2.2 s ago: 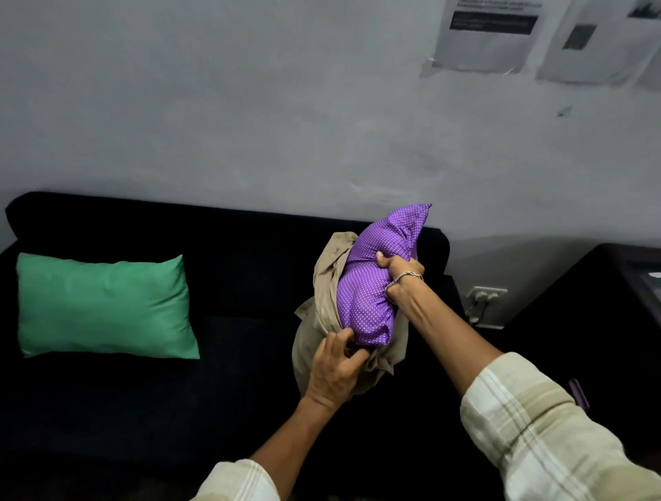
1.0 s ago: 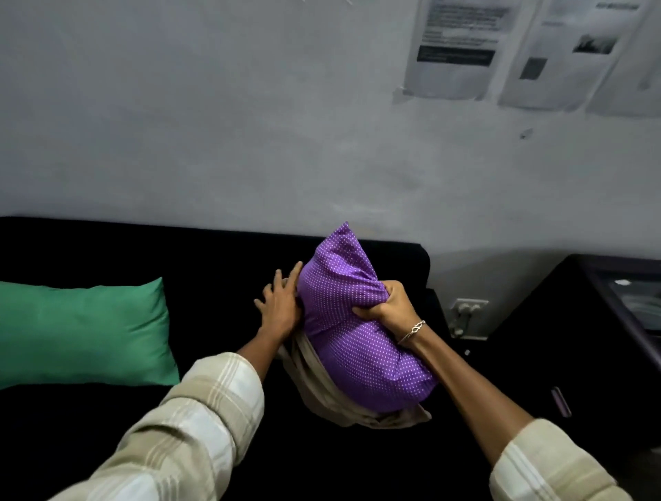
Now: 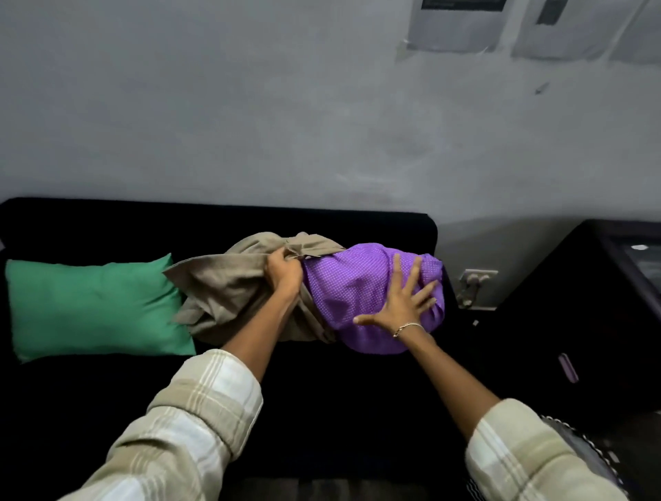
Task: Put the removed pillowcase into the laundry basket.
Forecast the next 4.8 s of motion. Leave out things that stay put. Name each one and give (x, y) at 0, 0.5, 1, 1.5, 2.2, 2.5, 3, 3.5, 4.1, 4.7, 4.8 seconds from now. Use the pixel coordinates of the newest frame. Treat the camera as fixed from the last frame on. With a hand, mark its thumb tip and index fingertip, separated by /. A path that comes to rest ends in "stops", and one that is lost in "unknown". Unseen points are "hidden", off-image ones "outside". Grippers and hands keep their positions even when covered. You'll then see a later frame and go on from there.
purple dotted pillow: (367, 297) (359, 303) (350, 302) (355, 369) (336, 381) (338, 375) (334, 379) (327, 381) (322, 378) (325, 365) (329, 356)
beige pillowcase: (248, 289) (247, 290) (249, 307) (302, 335) (326, 320) (332, 313) (355, 318) (354, 323) (364, 326) (367, 314) (373, 307)
left hand: (291, 260)/(295, 252) (265, 260)/(275, 242) (246, 252)/(241, 239) (326, 296)/(314, 283) (283, 291)/(277, 295) (372, 279)/(363, 277) (296, 315)/(299, 320) (285, 292)/(286, 305) (310, 302)/(312, 303) (326, 293)/(313, 292) (321, 298)/(314, 297)
right hand: (350, 321)/(401, 256) (388, 299)/(385, 287) (377, 310)/(392, 278) (354, 322)/(355, 314) (352, 340)/(332, 298) (349, 322)/(349, 295) (364, 332)/(349, 300) (365, 323)/(360, 314) (356, 349)/(354, 316) (341, 326)/(344, 325) (354, 313)/(351, 313)

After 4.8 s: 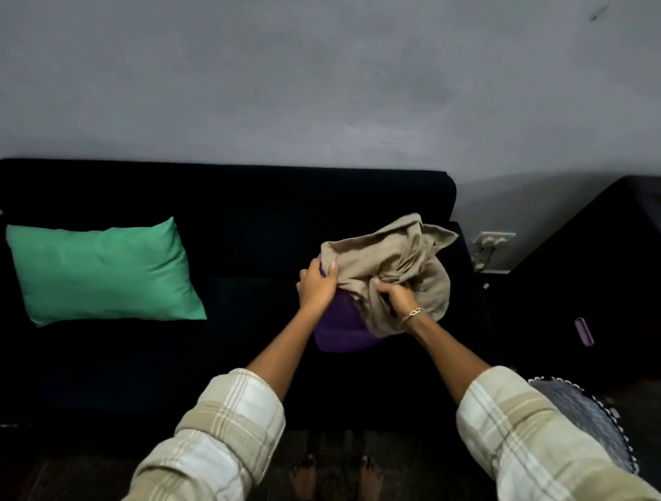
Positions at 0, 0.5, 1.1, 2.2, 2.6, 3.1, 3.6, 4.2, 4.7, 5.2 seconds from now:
purple dotted pillow: (343, 323) (363, 301) (351, 273) (319, 281) (311, 271) stops
beige pillowcase: (390, 274) (412, 238) (432, 262) (406, 279) (398, 260) (397, 281) (517, 284) (638, 453) outside outside
left hand: (335, 263)/(326, 263) (323, 282)/(325, 271) (354, 304)/(317, 252) (409, 287)/(379, 248) (364, 264)/(330, 245) (376, 253)/(388, 232) (547, 345)/(512, 275) outside outside outside
right hand: (370, 280)/(367, 279) (374, 269)/(407, 211) (382, 243)/(388, 230) (388, 232)/(396, 207) (439, 197)/(433, 182) (463, 241)/(459, 214) outside outside outside outside

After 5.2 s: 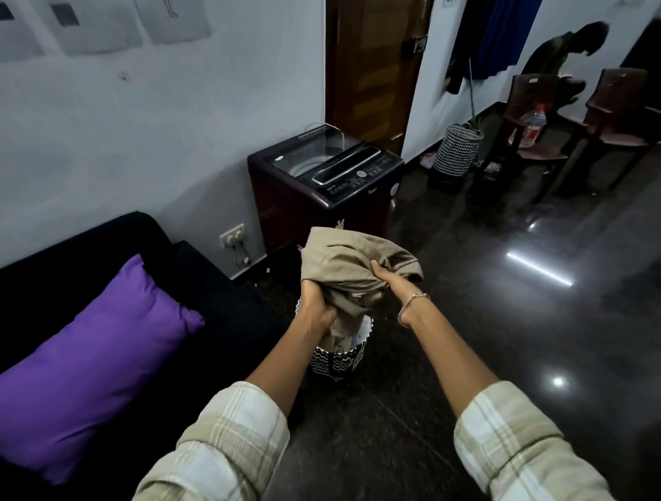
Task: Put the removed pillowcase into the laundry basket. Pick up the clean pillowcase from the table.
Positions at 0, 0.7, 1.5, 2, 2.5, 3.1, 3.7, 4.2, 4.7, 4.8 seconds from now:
beige pillowcase: (351, 274) (349, 285) (339, 318) (339, 333) (329, 337) (329, 337) hidden hidden hidden hidden
left hand: (316, 255)/(344, 261) (319, 256)/(323, 259) (338, 286)/(324, 292) (337, 295)/(333, 294) (313, 263)/(308, 278) (162, 282)/(155, 310) outside unknown
right hand: (369, 261)/(366, 274) (355, 244)/(350, 261) (342, 284)/(351, 295) (349, 292)/(346, 290) (327, 262)/(333, 273) (189, 270)/(214, 283) outside unknown

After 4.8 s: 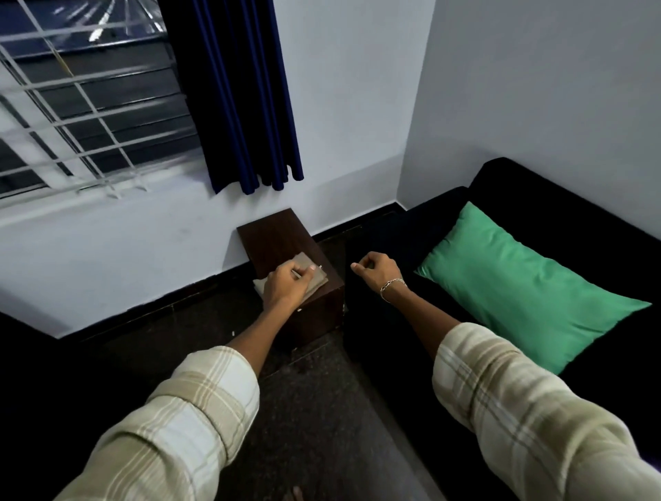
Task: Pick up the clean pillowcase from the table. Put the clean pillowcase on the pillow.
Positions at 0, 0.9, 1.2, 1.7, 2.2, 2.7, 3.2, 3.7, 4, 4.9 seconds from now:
beige pillowcase: (294, 277) (294, 277) (288, 282) (285, 264) (304, 231) (389, 217) (493, 245) (550, 249) (559, 246) (548, 248)
left hand: (314, 266)/(305, 279) (268, 282)/(260, 294) (274, 294)/(269, 302) (271, 268)/(272, 271) (258, 232)/(283, 238) (382, 190)/(389, 192) (504, 197)/(522, 222) (503, 198)/(505, 214) (508, 203)/(503, 212) (574, 187)/(571, 187)
right hand: (352, 265)/(360, 271) (294, 276)/(297, 276) (291, 286)/(299, 290) (281, 266)/(285, 267) (310, 227)/(319, 211) (403, 230)/(410, 215) (499, 223)/(506, 229) (642, 256)/(632, 244) (590, 225)/(603, 221) (639, 265)/(639, 266)

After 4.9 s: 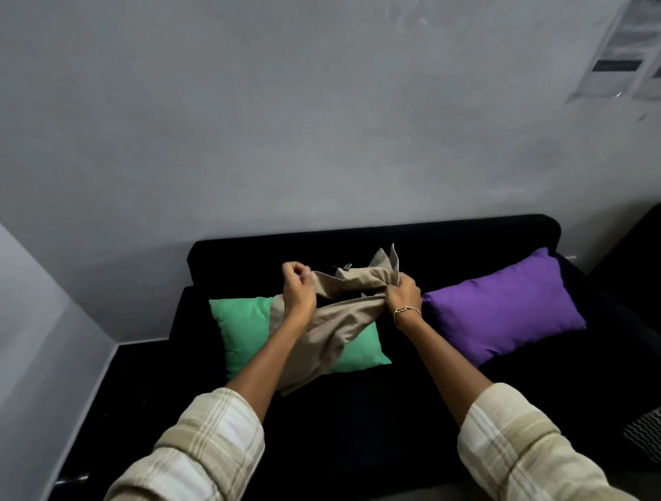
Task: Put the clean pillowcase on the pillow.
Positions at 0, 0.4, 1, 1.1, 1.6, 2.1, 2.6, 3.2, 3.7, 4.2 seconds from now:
beige pillowcase: (333, 315) (355, 319) (335, 333) (340, 331) (342, 335) (325, 332) (331, 337) (320, 344) (302, 345) (293, 355)
left hand: (312, 269)/(311, 271) (289, 292)/(291, 292) (344, 282)/(351, 251) (353, 277)/(365, 248) (291, 297)/(297, 291) (254, 325)/(242, 317) (289, 318)/(281, 313) (282, 337)/(272, 301) (293, 354)/(279, 318) (271, 367)/(256, 336)
right hand: (392, 289)/(390, 287) (422, 285)/(418, 283) (389, 332)/(408, 303) (373, 322)/(389, 288) (375, 285)/(370, 289) (378, 278)/(377, 284) (391, 291)/(388, 281) (367, 340)/(367, 317) (329, 326)/(334, 303) (301, 314)/(298, 285)

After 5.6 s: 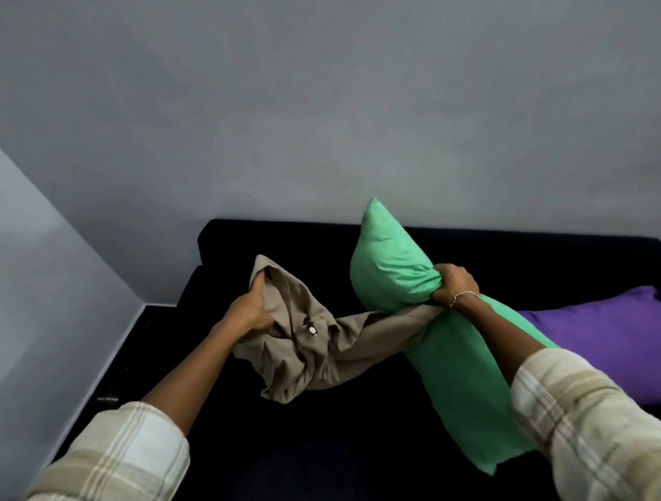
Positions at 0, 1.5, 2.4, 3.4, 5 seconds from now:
beige pillowcase: (315, 341) (296, 349) (292, 295) (289, 304) (283, 252)
green pillow: (454, 336) (454, 330) (417, 383) (383, 412) (328, 384)
left hand: (269, 317)/(259, 266) (301, 285)/(307, 268) (337, 309)/(358, 288) (350, 315)/(344, 314) (297, 308)/(271, 298)
right hand: (433, 293)/(433, 280) (408, 299)/(382, 265) (353, 296)/(355, 300) (345, 315)/(345, 306) (308, 300)/(314, 248)

